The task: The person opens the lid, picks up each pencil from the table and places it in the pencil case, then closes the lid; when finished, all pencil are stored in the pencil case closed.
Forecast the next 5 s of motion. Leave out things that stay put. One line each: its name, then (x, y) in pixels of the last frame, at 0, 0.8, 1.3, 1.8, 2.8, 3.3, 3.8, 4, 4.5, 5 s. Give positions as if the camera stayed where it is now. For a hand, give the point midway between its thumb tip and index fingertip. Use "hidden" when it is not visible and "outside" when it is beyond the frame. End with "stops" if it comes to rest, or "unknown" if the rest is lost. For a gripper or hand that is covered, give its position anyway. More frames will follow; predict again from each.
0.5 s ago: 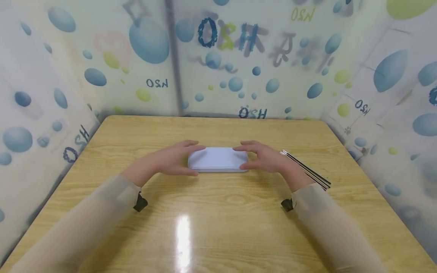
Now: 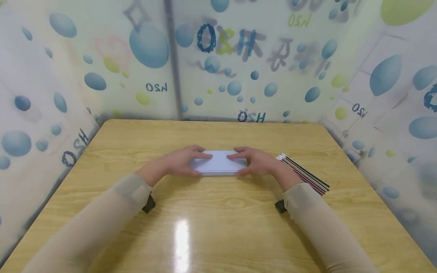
left hand: (203, 166) (203, 166) (203, 166) (202, 166) (193, 163) (193, 155) (193, 150) (193, 149) (193, 146) (191, 136)
right hand: (227, 166) (228, 165) (229, 164) (228, 165) (240, 162) (246, 165) (240, 169) stops

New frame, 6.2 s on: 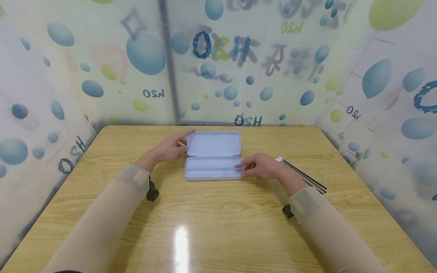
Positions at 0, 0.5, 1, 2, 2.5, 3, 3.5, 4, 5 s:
left hand: (188, 140) (186, 142) (186, 143) (185, 143) (188, 158) (190, 166) stops
right hand: (235, 172) (235, 172) (235, 172) (235, 172) (234, 172) (234, 172) (235, 172) (264, 159) (295, 167)

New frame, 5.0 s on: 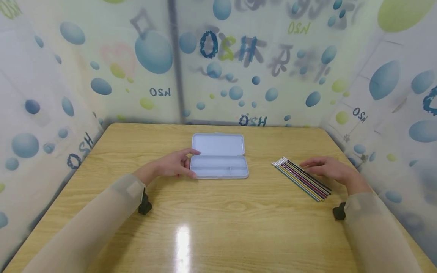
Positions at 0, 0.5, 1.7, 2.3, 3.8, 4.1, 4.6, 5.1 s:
dark pencil with white eraser: (307, 174) (308, 172) (304, 161) (278, 156) (224, 160) (220, 163) (218, 164) (218, 166)
right hand: (300, 168) (299, 168) (298, 159) (274, 156) (224, 161) (221, 163) stops

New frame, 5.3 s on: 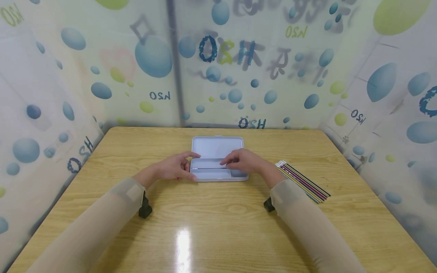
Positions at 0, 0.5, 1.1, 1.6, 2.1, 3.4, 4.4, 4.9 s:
black pencil with white eraser: (307, 178) (307, 178) (307, 178) (307, 178) (307, 178) (309, 174) (293, 160) (273, 157)
right hand: (221, 166) (234, 165) (259, 167) (279, 165) (293, 169) (299, 170) (284, 159) (267, 157)

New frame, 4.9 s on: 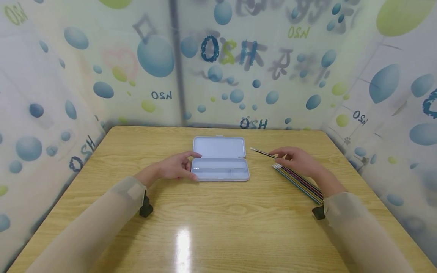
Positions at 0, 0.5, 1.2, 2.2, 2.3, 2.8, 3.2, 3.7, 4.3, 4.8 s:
black pencil with white eraser: (275, 158) (257, 157) (234, 157) (220, 165) stops
right hand: (269, 158) (254, 158) (234, 159) (220, 165) (220, 165) (221, 166) (233, 163) (266, 162) (295, 168) (302, 175)

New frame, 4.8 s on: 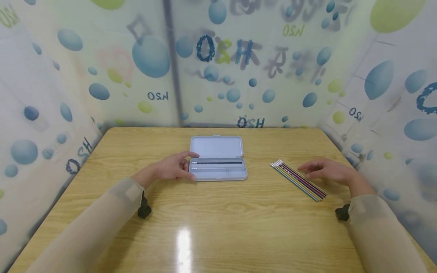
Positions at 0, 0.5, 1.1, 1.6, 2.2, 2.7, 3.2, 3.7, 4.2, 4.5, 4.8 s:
yellow pencil with white eraser: (304, 177) (304, 176) (304, 173) (303, 171) (293, 159) (272, 158) (250, 159) (227, 161) (217, 164) stops
right hand: (299, 173) (298, 173) (298, 172) (298, 169) (290, 160) (271, 159) (247, 160) (230, 163) (218, 165) (214, 166) (214, 166)

